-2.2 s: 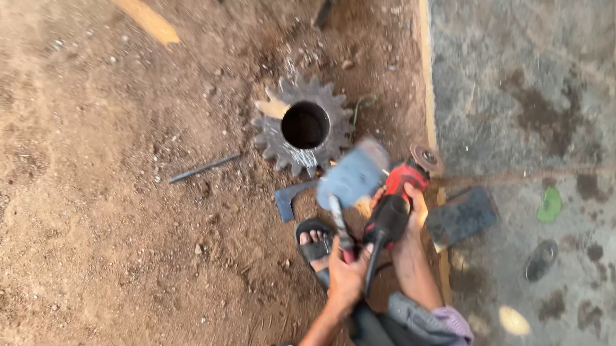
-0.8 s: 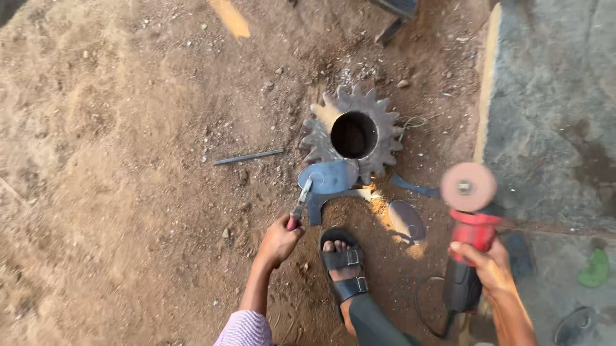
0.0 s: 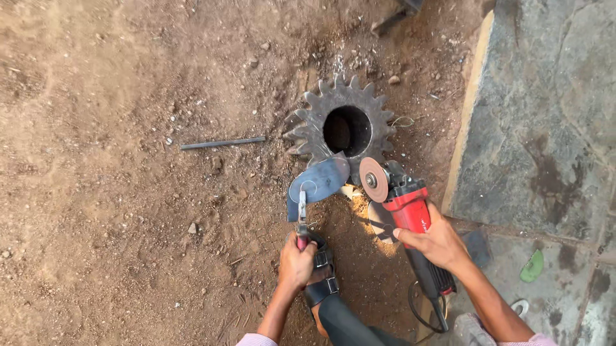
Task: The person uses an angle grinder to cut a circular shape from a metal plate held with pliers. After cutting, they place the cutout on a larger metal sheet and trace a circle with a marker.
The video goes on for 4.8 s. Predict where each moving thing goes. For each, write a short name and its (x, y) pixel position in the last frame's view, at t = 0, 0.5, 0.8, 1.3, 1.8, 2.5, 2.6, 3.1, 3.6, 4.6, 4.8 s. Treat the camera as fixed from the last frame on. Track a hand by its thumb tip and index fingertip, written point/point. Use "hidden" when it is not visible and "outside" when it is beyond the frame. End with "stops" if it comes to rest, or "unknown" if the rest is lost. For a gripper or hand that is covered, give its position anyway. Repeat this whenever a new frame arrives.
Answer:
red and black angle grinder: (411, 217) (406, 223) (408, 220) (415, 217) (418, 220) (412, 218) (412, 218) (416, 214) (420, 212) (420, 206) (420, 206)
red-handled pliers: (302, 224) (313, 230) (319, 231) (322, 228) (295, 219) (300, 220) (301, 219) (304, 219) stops
oval blue metal plate with chalk circle: (320, 179) (326, 183) (332, 184) (336, 182) (323, 185) (325, 181) (326, 181) stops
left hand: (312, 242)/(305, 240) (324, 251)/(319, 248) (328, 252)/(323, 250) (329, 249)/(323, 247) (294, 248)/(288, 240) (308, 246)/(302, 239) (308, 246)/(302, 239) (310, 246)/(306, 237) (309, 245)/(304, 236) (306, 242)/(299, 236) (307, 244)/(297, 240)
right hand: (398, 232)/(412, 207) (391, 237)/(408, 213) (393, 233)/(411, 207) (401, 233)/(419, 206) (405, 235)/(418, 213) (399, 235)/(413, 207) (400, 234)/(413, 204) (404, 232)/(418, 205) (407, 229)/(420, 198) (408, 226)/(421, 194) (407, 224)/(420, 191)

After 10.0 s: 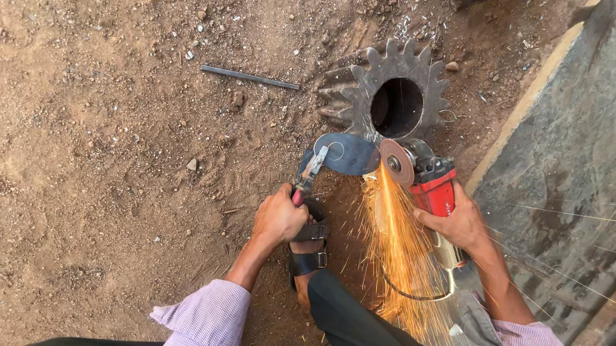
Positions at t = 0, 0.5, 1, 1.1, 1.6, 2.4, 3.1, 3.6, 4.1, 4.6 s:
red and black angle grinder: (435, 197) (436, 194) (438, 192) (438, 193) (439, 191) (440, 190) (441, 187) stops
red-handled pliers: (307, 176) (308, 175) (309, 172) (309, 171) (311, 169) (312, 166) (313, 162) (316, 157) stops
left hand: (301, 207)/(292, 199) (300, 205)/(292, 196) (301, 202)/(292, 195) (300, 202)/(292, 194) (302, 202)/(294, 191) (301, 195)/(294, 189) (301, 196)/(295, 186) (301, 191)/(296, 183) (303, 187)/(297, 181) (305, 187)/(298, 179)
right hand: (417, 213)/(438, 185) (418, 211)/(439, 183) (419, 211)/(441, 183) (420, 210)/(439, 182) (421, 209)/(443, 179) (422, 209)/(440, 174) (424, 206)/(444, 174) stops

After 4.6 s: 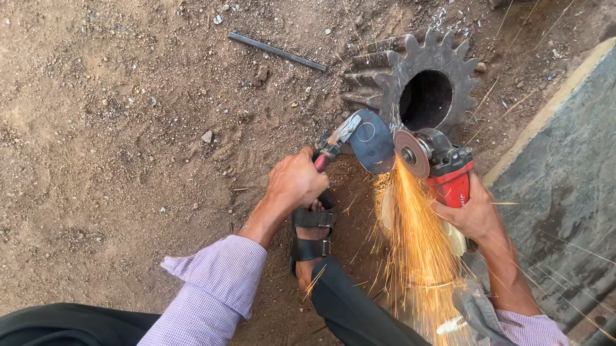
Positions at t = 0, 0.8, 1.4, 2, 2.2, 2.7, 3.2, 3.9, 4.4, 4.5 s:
red and black angle grinder: (452, 186) (451, 185) (449, 187) (434, 208) (435, 202) (444, 195) (450, 182) (459, 162) (476, 164) (473, 164)
red-handled pliers: (333, 144) (334, 145) (330, 149) (311, 156) (313, 155) (313, 133) (322, 133) (333, 132) stops
oval blue metal plate with chalk circle: (371, 141) (371, 142) (371, 144) (347, 135) (348, 134) (356, 127) (364, 127) (371, 124) stops
left hand: (317, 173)/(309, 165) (318, 173)/(311, 167) (319, 177)/(310, 167) (315, 182)/(307, 180) (316, 181)/(308, 178) (302, 163)/(294, 157) (311, 160)/(301, 153) (321, 158)/(310, 153) (320, 159)/(309, 151) (319, 164)/(309, 156)
right hand: (432, 203)/(455, 171) (430, 202)/(452, 171) (429, 202)/(447, 176) (415, 222)/(435, 198) (416, 218)/(437, 193) (425, 213)/(446, 188) (433, 202)/(453, 175) (441, 187)/(466, 151) (458, 191)/(472, 156) (452, 191)/(471, 158)

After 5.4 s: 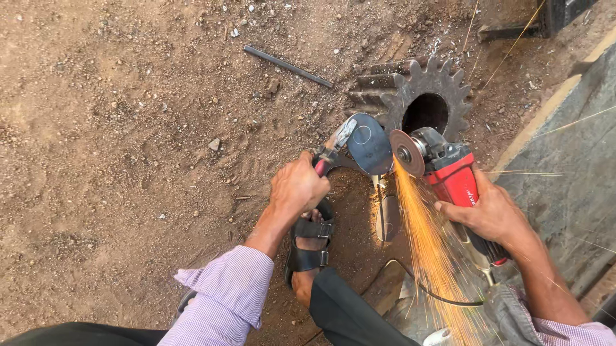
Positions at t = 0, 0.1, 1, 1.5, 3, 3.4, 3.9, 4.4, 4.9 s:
red and black angle grinder: (455, 183) (455, 183) (456, 195) (452, 186) (453, 207) (435, 223) (433, 214) (436, 205) (441, 201)
red-handled pliers: (331, 149) (331, 149) (332, 154) (333, 154) (330, 163) (314, 169) (317, 171) (323, 172) (327, 171)
oval blue metal plate with chalk circle: (370, 143) (369, 144) (370, 148) (371, 148) (366, 151) (346, 148) (350, 151) (355, 150) (360, 150)
left hand: (318, 180)/(308, 166) (316, 181)/(309, 170) (319, 177)/(309, 170) (319, 177)/(311, 174) (328, 189)/(317, 183) (318, 191)/(309, 191) (321, 192)/(314, 191) stops
right hand: (438, 208)/(458, 176) (438, 209)/(460, 172) (439, 215)/(464, 182) (436, 209)/(462, 176) (436, 217)/(450, 193) (418, 236)/(433, 217) (416, 229)/(434, 204) (417, 219)/(443, 190) (422, 217)/(447, 191)

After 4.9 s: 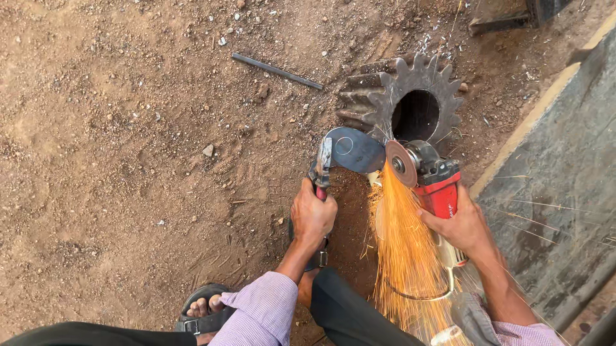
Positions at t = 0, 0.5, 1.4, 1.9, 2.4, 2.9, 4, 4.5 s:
red and black angle grinder: (440, 197) (445, 192) (451, 182) (450, 182) (444, 221) (444, 211) (459, 219) (438, 229)
red-handled pliers: (323, 172) (325, 170) (328, 167) (329, 172) (325, 185) (328, 185) (331, 163) (322, 173)
oval blue metal plate with chalk circle: (355, 150) (357, 150) (360, 148) (361, 152) (353, 160) (356, 160) (355, 149) (334, 162)
left hand: (323, 193)/(316, 190) (325, 192)/(318, 187) (327, 190)/(321, 185) (331, 190)/(320, 187) (335, 202)/(325, 197) (337, 203)/(328, 200) (345, 186)/(330, 186) (325, 197)/(311, 188)
right hand: (421, 214)/(446, 187) (426, 209)/(450, 182) (440, 209)/(460, 162) (432, 199)/(454, 166) (426, 236)/(447, 207) (427, 227)/(449, 201) (438, 228)/(456, 206) (421, 235)/(439, 219)

